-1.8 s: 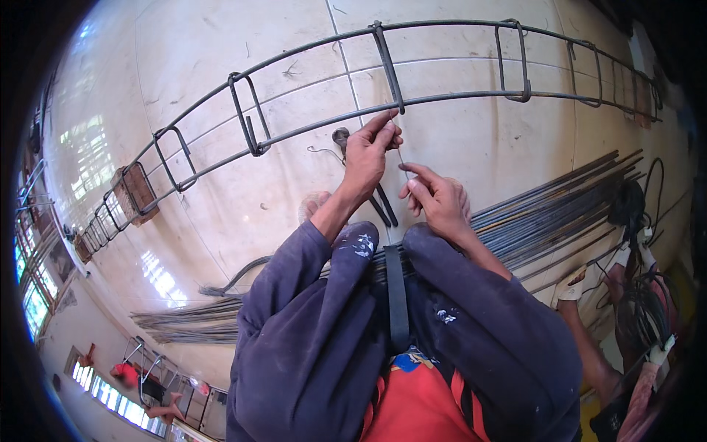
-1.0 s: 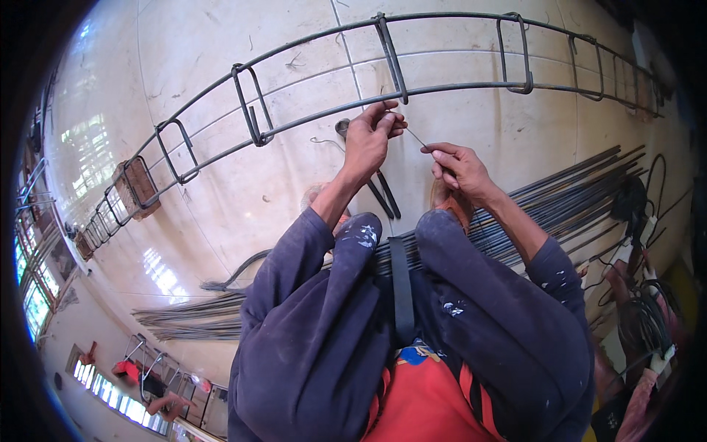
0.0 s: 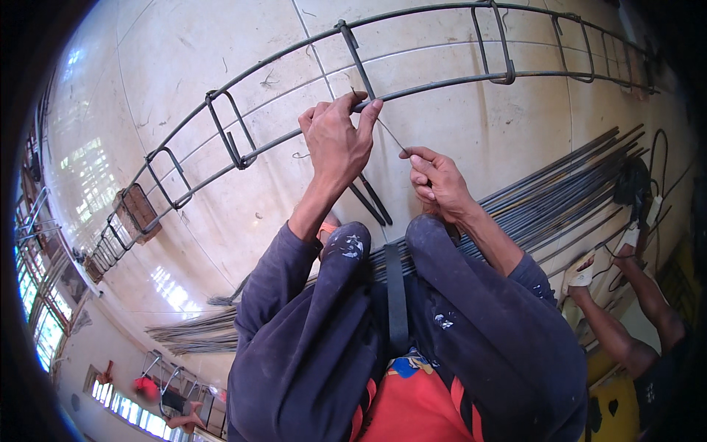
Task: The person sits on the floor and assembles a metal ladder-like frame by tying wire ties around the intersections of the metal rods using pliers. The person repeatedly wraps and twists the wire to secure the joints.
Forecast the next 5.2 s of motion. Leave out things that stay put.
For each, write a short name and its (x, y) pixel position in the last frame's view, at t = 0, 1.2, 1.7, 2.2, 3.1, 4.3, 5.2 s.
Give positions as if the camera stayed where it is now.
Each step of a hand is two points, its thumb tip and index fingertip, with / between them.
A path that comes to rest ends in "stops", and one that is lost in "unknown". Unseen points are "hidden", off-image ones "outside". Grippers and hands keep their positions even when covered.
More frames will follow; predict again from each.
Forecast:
thin tie wire: (393, 137) (392, 131) (403, 124) (390, 74) (405, 46) (440, 133) (387, 145)
left hand: (380, 105)/(362, 102) (380, 105)/(361, 101) (382, 105)/(369, 103) (382, 102)/(371, 101) (380, 107)/(367, 102) (380, 109)/(363, 103) (382, 125)/(378, 103)
right hand: (414, 157)/(399, 157) (409, 151)/(405, 141) (421, 141)/(422, 137) (398, 58)/(401, 51) (405, 100)/(382, 85) (408, 142)/(387, 119) (397, 173)/(391, 150)

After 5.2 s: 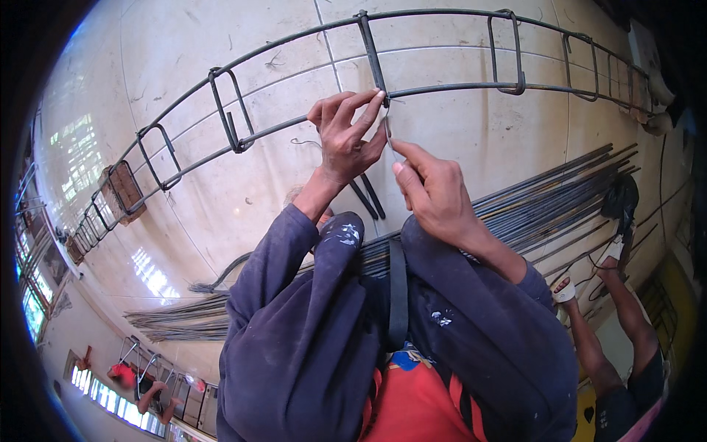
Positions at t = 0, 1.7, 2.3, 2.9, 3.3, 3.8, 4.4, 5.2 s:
thin tie wire: (390, 138) (423, 188) (457, 150) (443, 148) (378, 153) (373, 189) (371, 199) (379, 191)
long-handled steel pliers: (365, 191) (365, 191) (365, 191) (365, 191) (365, 191) (333, 168) (389, 188) (401, 165)
left hand: (385, 118)/(385, 95) (407, 120)/(405, 104) (362, 117)/(383, 120) (378, 105)/(410, 99) (402, 103)/(413, 111) (393, 112)/(400, 113) (403, 108)/(410, 120) (404, 107)/(414, 123)
right hand: (400, 167)/(394, 144) (385, 114)/(396, 119) (402, 100)/(387, 109) (460, 166)/(445, 166) (538, 157)/(530, 154) (370, 188)/(375, 170) (432, 198)/(428, 180) (460, 195)/(456, 174)

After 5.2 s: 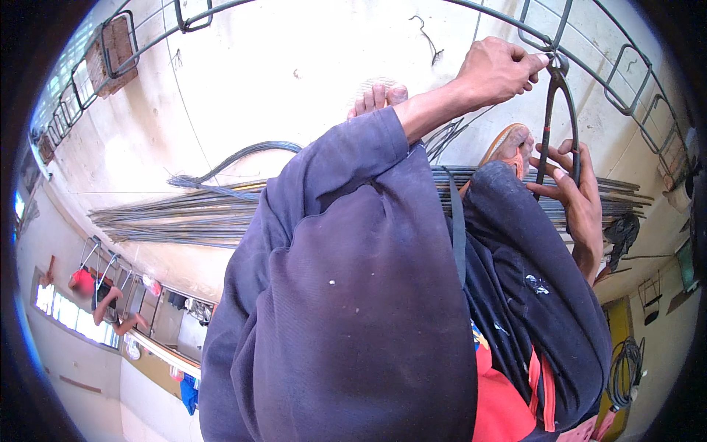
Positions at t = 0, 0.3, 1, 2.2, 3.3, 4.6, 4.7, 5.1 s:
thin tie wire: (470, 119) (472, 122) (471, 101) (522, 115) (506, 164) (508, 122) (511, 119) (518, 78)
long-handled steel pliers: (560, 119) (564, 120) (549, 99) (574, 134) (550, 119) (558, 110) (567, 115) (594, 137)
left hand: (544, 60)/(533, 75) (544, 61)/(530, 75) (503, 21)/(510, 32) (564, 75)/(544, 90) (539, 59)/(532, 72) (509, 44)/(521, 38) (510, 46)/(520, 40) (513, 48)/(516, 34)
right hand: (560, 167)/(558, 144) (567, 169)/(565, 146) (515, 132)/(510, 118) (524, 142)/(500, 142) (506, 131)/(523, 123) (514, 138)/(491, 134) (522, 142)/(492, 140) (548, 148)/(515, 158)

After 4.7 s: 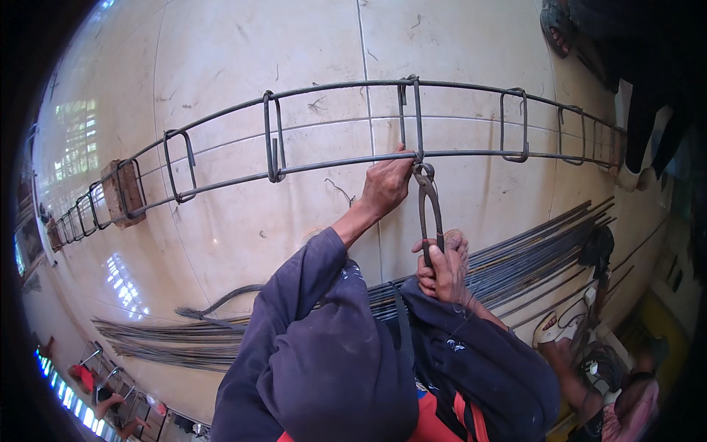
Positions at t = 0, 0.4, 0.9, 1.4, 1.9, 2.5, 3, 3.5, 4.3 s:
thin tie wire: (425, 227) (421, 190) (450, 226) (454, 234) (483, 236) (446, 237) (455, 252) (450, 232) (487, 241)
long-handled steel pliers: (430, 215) (438, 219) (443, 230) (453, 226) (464, 213) (453, 221) (459, 214) (456, 213) (456, 222)
left hand: (409, 166)/(413, 158) (410, 167)/(409, 154) (438, 163)/(459, 181) (467, 173)/(447, 188) (469, 171)/(466, 175) (460, 162)/(450, 184) (466, 167)/(459, 176) (465, 170)/(461, 183) (464, 175)/(457, 184)
right hand: (433, 243)/(414, 250) (450, 239)/(428, 259) (457, 237)/(433, 257) (463, 254)/(457, 258) (471, 253)/(484, 227) (478, 240)/(451, 255) (466, 252)/(482, 231) (477, 237)/(462, 247) (522, 285)/(530, 239)

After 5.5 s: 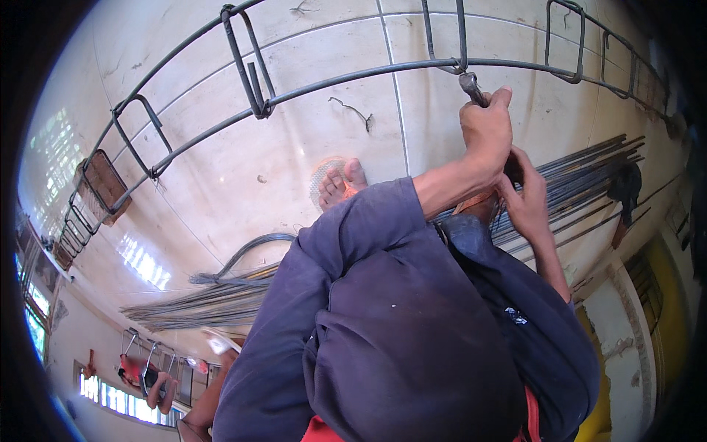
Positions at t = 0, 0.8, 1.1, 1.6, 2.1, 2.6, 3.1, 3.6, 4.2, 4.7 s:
thin tie wire: (495, 182) (522, 194) (515, 188) (496, 158) (493, 163) (475, 152) (519, 153) (547, 145) (517, 149) (532, 153)
long-handled steel pliers: (494, 138) (499, 161) (494, 155) (496, 149) (506, 136) (536, 118) (533, 124) (565, 138) stops
left hand: (508, 92)/(503, 118) (494, 87)/(495, 123) (490, 87)/(492, 119) (500, 103)/(483, 102) (500, 112)/(497, 107) (488, 119)/(490, 110) (540, 87)/(528, 82) (558, 83)/(535, 60) (492, 84)/(483, 70) (532, 101)/(533, 106)
right hand: (498, 174)/(504, 149) (604, 192)/(580, 165) (563, 200)/(574, 158) (515, 159)/(484, 174) (508, 162)/(491, 143) (528, 142)/(533, 121) (534, 154)/(550, 133) (541, 192)/(563, 125) (541, 183)/(532, 174) (541, 192)/(541, 180)

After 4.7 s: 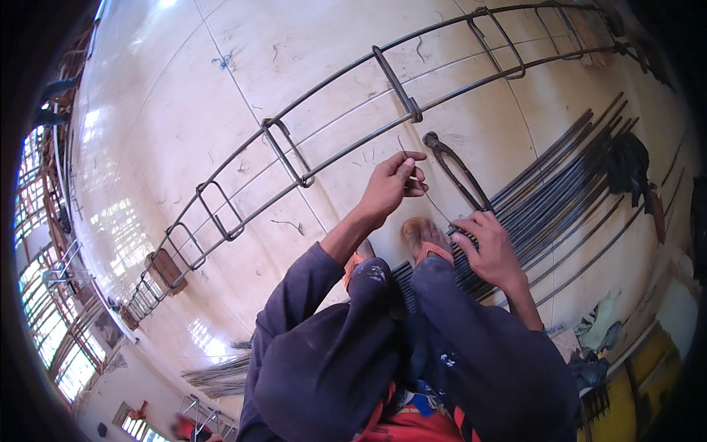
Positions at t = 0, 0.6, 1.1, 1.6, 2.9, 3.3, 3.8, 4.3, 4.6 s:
thin tie wire: (433, 204) (432, 184) (428, 187) (410, 166) (390, 199) (406, 191) (461, 203) (448, 178) (441, 166)
left hand: (410, 159)/(424, 159) (413, 145)/(428, 147) (393, 153)/(408, 151) (386, 126)/(396, 124) (377, 135)/(394, 128) (380, 135)/(396, 134) (438, 152)/(453, 155) (417, 149)/(429, 154) (397, 147)/(390, 141)
right hand: (460, 236)/(459, 224) (450, 176)/(450, 158) (417, 119)/(422, 95) (417, 122)/(419, 105) (416, 223)/(410, 217) (430, 235)/(433, 196) (474, 220)/(468, 208) (462, 196)/(456, 193) (456, 178)/(447, 173)

